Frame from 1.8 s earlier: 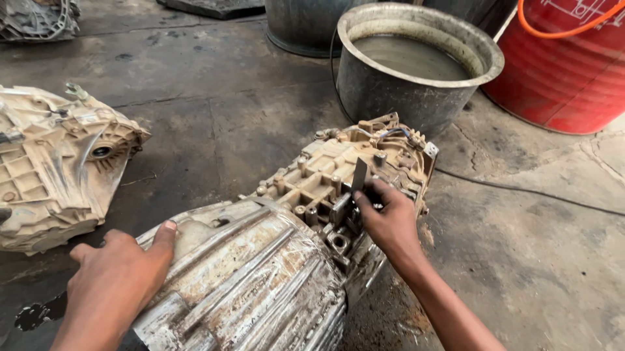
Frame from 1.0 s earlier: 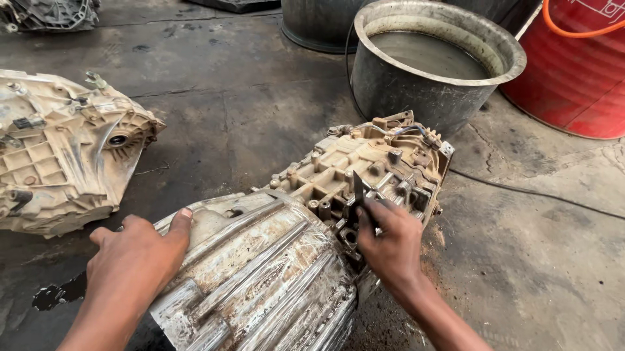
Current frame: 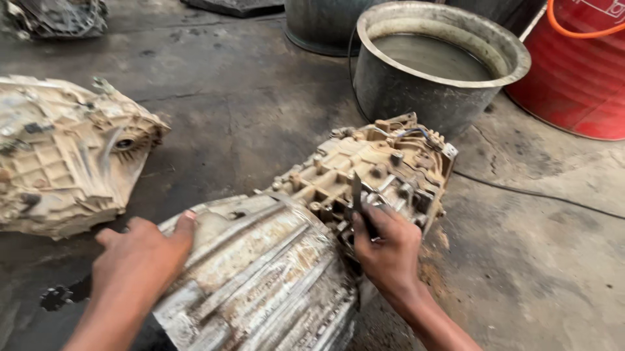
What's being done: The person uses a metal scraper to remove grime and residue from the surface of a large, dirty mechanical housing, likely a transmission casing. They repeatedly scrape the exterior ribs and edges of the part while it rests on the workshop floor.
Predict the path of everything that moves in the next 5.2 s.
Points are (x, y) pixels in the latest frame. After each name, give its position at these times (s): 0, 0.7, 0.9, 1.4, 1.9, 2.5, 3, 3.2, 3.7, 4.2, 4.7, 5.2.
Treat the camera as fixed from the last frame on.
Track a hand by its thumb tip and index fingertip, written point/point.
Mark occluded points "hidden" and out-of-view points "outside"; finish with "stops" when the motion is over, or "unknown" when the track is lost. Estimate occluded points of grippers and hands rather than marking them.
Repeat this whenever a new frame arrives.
flat metal scraper blade: (359, 199) (370, 174) (365, 186) (402, 209) (409, 237) (421, 217) (402, 186) (389, 183) (382, 183) (386, 174) (386, 170) (430, 175)
left hand: (185, 213)/(131, 235) (184, 210)/(130, 228) (183, 210)/(131, 230) (190, 210)/(140, 231) (182, 214)/(137, 227) (185, 210)/(135, 229) (191, 210)/(144, 227) (192, 209)/(144, 224) (196, 209)/(149, 221) (196, 209)/(148, 222) stops
right hand: (362, 206)/(362, 201) (369, 197)/(367, 188) (369, 199)/(365, 185) (388, 225)/(387, 217) (410, 242)/(413, 224) (439, 227)/(416, 228) (398, 193)/(395, 197) (389, 189)/(391, 192) (385, 197)/(383, 185) (383, 191)/(382, 184) (383, 185)/(382, 184) (421, 192)/(418, 186)

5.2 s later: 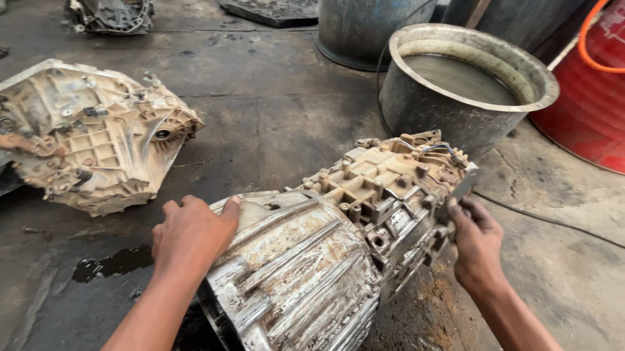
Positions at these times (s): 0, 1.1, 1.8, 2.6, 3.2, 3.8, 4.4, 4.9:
flat metal scraper blade: (459, 193) (409, 223) (408, 231) (418, 216) (433, 206) (414, 191) (409, 191) (398, 198)
right hand: (449, 208)/(445, 202) (416, 224)/(411, 219) (425, 238)/(415, 236) (416, 232)/(410, 221) (444, 208)/(422, 208) (408, 214)/(409, 202) (406, 214)/(407, 200) (403, 214)/(400, 205)

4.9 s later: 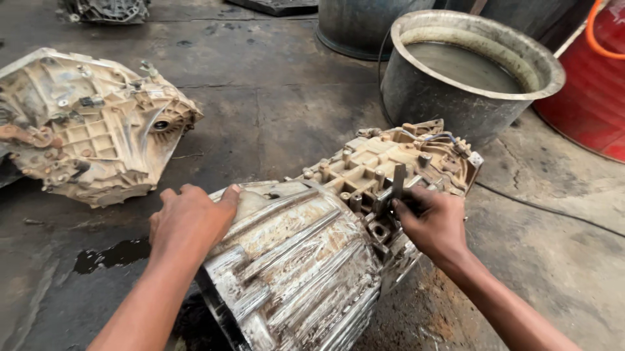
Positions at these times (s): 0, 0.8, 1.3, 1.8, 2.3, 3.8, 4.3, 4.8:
flat metal scraper blade: (397, 185) (403, 182) (422, 180) (407, 189) (396, 183) (397, 189) (402, 186) (401, 185)
right hand: (403, 202)/(400, 193) (404, 202)/(402, 193) (415, 195)/(412, 187) (401, 209)/(401, 199) (394, 207)/(392, 201) (392, 213)/(394, 196) (397, 205)/(402, 190) (398, 206)/(401, 192)

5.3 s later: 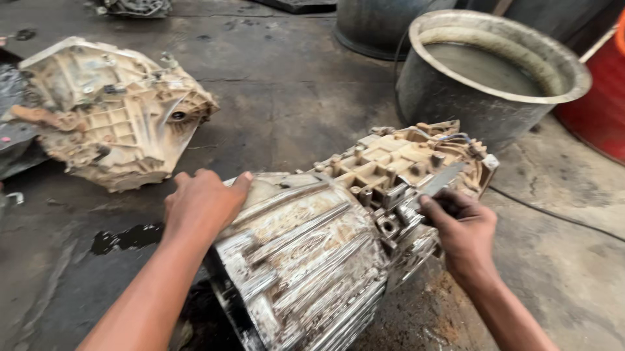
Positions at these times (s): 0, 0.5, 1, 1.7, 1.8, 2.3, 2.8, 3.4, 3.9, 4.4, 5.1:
flat metal scraper blade: (437, 183) (414, 187) (414, 185) (424, 186) (452, 188) (464, 209) (406, 202) (405, 204) (405, 205) (412, 209) (405, 208)
left hand: (245, 173)/(200, 185) (245, 174)/(202, 186) (244, 173)/(203, 187) (243, 171)/(202, 184) (243, 169)/(200, 180) (243, 172)/(203, 188) (240, 173)/(194, 190) (241, 173)/(206, 199) (243, 173)/(212, 187) (245, 171)/(208, 183) (247, 172)/(209, 190)
right hand: (416, 201)/(420, 191) (405, 204)/(410, 189) (406, 203)/(411, 185) (416, 201)/(416, 190) (446, 199)/(447, 190) (485, 217)/(467, 205) (428, 213)/(415, 200) (426, 220)/(410, 201) (428, 226)/(411, 216) (410, 234)/(403, 215) (406, 231)/(403, 217)

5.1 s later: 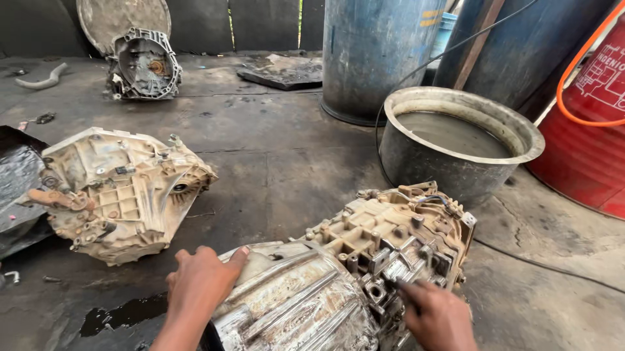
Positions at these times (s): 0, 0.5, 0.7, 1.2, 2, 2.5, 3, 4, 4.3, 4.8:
flat metal scraper blade: (394, 277) (401, 285) (393, 299) (400, 302) (385, 298) (389, 302) (384, 299) (377, 289) (382, 295) (385, 271)
right hand: (397, 300)/(393, 285) (406, 305)/(400, 288) (399, 308)/(397, 291) (403, 311)/(406, 301) (396, 300)/(391, 289) (394, 312)/(390, 297) (409, 319)/(391, 291) (402, 316)/(387, 290) (405, 309)/(393, 286) (395, 296)/(381, 274)

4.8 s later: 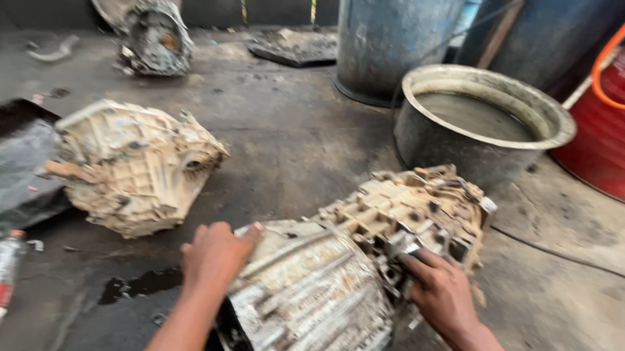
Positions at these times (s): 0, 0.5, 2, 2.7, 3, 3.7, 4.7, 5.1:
flat metal scraper blade: (408, 253) (396, 263) (405, 261) (410, 257) (399, 238) hidden hidden hidden
left hand: (260, 226)/(230, 239) (263, 228)/(234, 243) (261, 231)/(234, 246) (261, 227)/(235, 239) (263, 228)/(239, 240) (261, 229)/(237, 241) (263, 228)/(239, 238) (266, 228)/(246, 240)
right hand: (419, 278)/(404, 256) (419, 278)/(400, 259) (434, 282)/(403, 263) (408, 277)/(410, 273) (415, 268)/(398, 259) (404, 267)/(413, 272) (413, 257)/(415, 258) (406, 269)/(418, 262)

